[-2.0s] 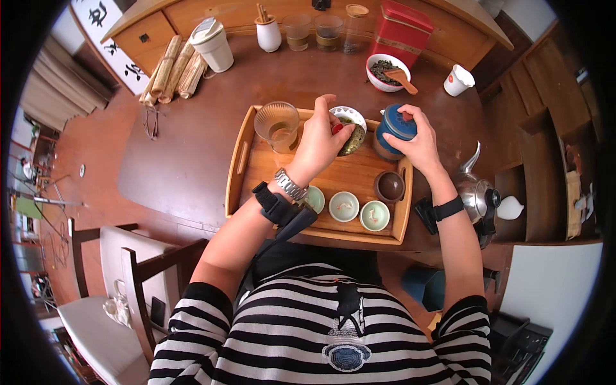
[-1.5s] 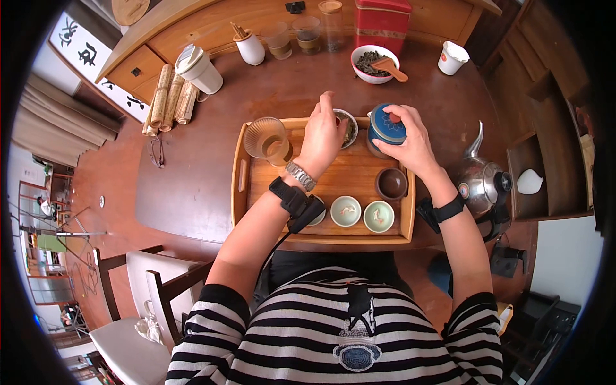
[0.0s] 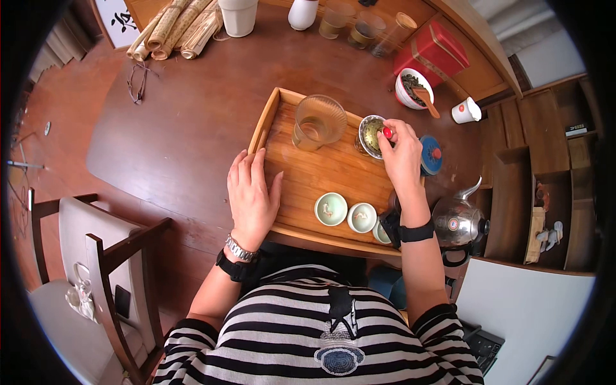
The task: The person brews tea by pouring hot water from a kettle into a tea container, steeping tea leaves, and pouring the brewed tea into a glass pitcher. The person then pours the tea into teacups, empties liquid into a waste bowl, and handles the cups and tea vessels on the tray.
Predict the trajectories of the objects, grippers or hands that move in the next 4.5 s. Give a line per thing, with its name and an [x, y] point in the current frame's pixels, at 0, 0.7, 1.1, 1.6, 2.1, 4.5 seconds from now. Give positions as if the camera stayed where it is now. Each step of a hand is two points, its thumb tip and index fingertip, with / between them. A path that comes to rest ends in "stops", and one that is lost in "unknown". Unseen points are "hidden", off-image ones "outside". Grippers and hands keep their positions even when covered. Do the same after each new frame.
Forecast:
patterned gaiwan bowl: [372, 138] [372, 138] [374, 136] [376, 134] [382, 131] [342, 121]
right hand: [381, 135]/[386, 124] [381, 135]/[390, 127] [356, 145]/[386, 131] [361, 142]/[386, 128] [369, 144]/[391, 125] [356, 133]/[318, 103]

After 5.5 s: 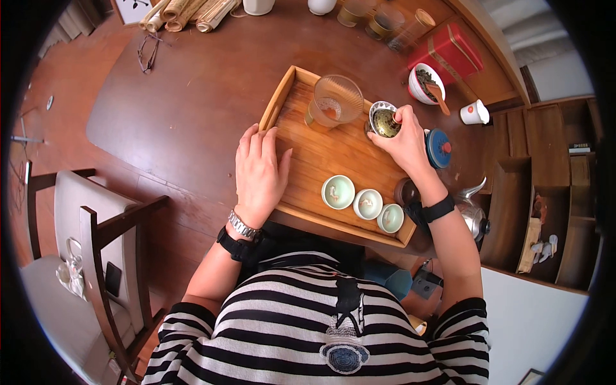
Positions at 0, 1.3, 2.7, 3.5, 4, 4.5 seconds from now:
ribbed glass pitcher: [333, 103] [333, 103] [336, 151] [328, 176] [330, 181] [331, 182]
left hand: [285, 152]/[275, 128] [289, 150]/[277, 124] [332, 174]/[340, 127] [311, 188]/[337, 151] [310, 189]/[340, 157] [310, 188]/[340, 157]
right hand: [372, 135]/[398, 120] [419, 172]/[432, 155] [420, 201]/[426, 194] stops

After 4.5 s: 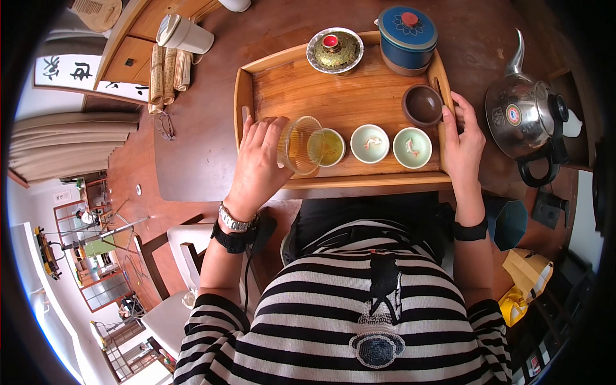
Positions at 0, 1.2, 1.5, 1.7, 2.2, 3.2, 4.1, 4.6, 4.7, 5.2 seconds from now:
ribbed glass pitcher: [299, 145] [339, 132] [345, 135] [347, 135] [348, 130] [392, 137] [407, 145] [278, 88] [267, 85] [260, 73]
left hand: [289, 160]/[286, 120] [321, 147]/[332, 102] [324, 147]/[340, 104] [324, 147]/[342, 105] [333, 145]/[343, 100] [372, 150]/[399, 107] [387, 143]/[415, 119] [307, 110]/[280, 78] [293, 101]/[265, 76] [284, 81]/[255, 65]

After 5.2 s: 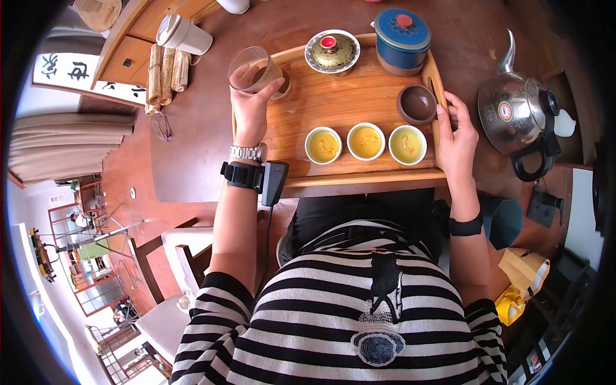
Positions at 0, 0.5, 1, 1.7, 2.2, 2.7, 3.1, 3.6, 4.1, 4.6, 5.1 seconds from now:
small brown clay bowl: [417, 104] [417, 104] [417, 104] [400, 99] [367, 99] stops
pale green teacup: [407, 145] [407, 145] [407, 145] [407, 145] [407, 145] [407, 145] [408, 146] [405, 115] [393, 104] [378, 98] [399, 109]
left hand: [282, 81]/[254, 66] [259, 113]/[215, 104] [260, 128]/[224, 122] [264, 129]/[226, 123] stops
right hand: [441, 108]/[445, 95] [441, 107]/[447, 93] [441, 108]/[446, 93] [427, 111]/[422, 89] [400, 112]/[402, 88] [393, 163]/[412, 115] [396, 160]/[417, 119] [391, 129]/[418, 91] [384, 119]/[404, 80] [379, 113]/[383, 72] [392, 123]/[408, 82]

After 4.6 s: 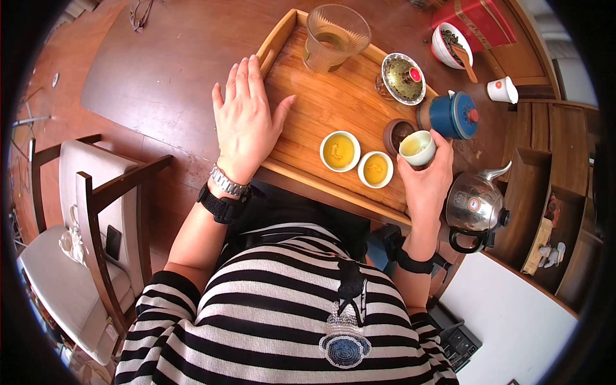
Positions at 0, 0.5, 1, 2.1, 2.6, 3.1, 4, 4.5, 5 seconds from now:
pale green teacup: [418, 148] [424, 165] [409, 180] stops
right hand: [405, 156]/[434, 132] [404, 168]/[439, 150] [392, 185]/[425, 164] [360, 183]/[398, 155] [360, 180]/[395, 155] [362, 181]/[397, 156] [361, 179]/[390, 158] [362, 178]/[389, 159] [364, 180]/[396, 157]

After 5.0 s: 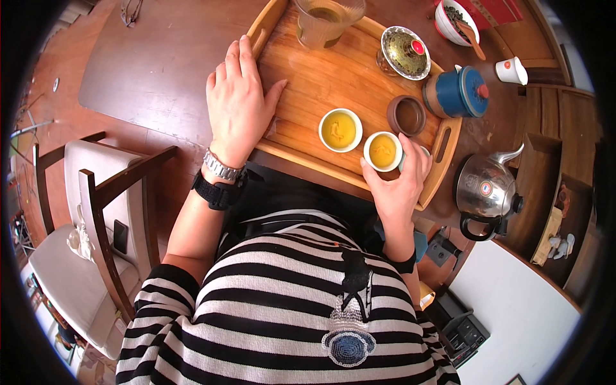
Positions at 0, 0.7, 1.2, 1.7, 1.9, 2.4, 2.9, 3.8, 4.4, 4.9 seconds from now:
blue teapot lid with red knob: [475, 90] [475, 90] [475, 90] [475, 90] [475, 90] [475, 90] [475, 90] [475, 90] [475, 92] [490, 96]
pale green teacup: [383, 151] [434, 133] [435, 126] [424, 124] [433, 127] [385, 153] [378, 150] stops
right hand: [368, 161]/[402, 136] [418, 141]/[451, 120] [423, 137]/[449, 106] [429, 142]/[425, 103] [426, 140]/[439, 106] [368, 165]/[400, 135] [362, 165]/[395, 137] [404, 137]/[430, 118] [476, 97]/[490, 93] [491, 100]/[495, 98]

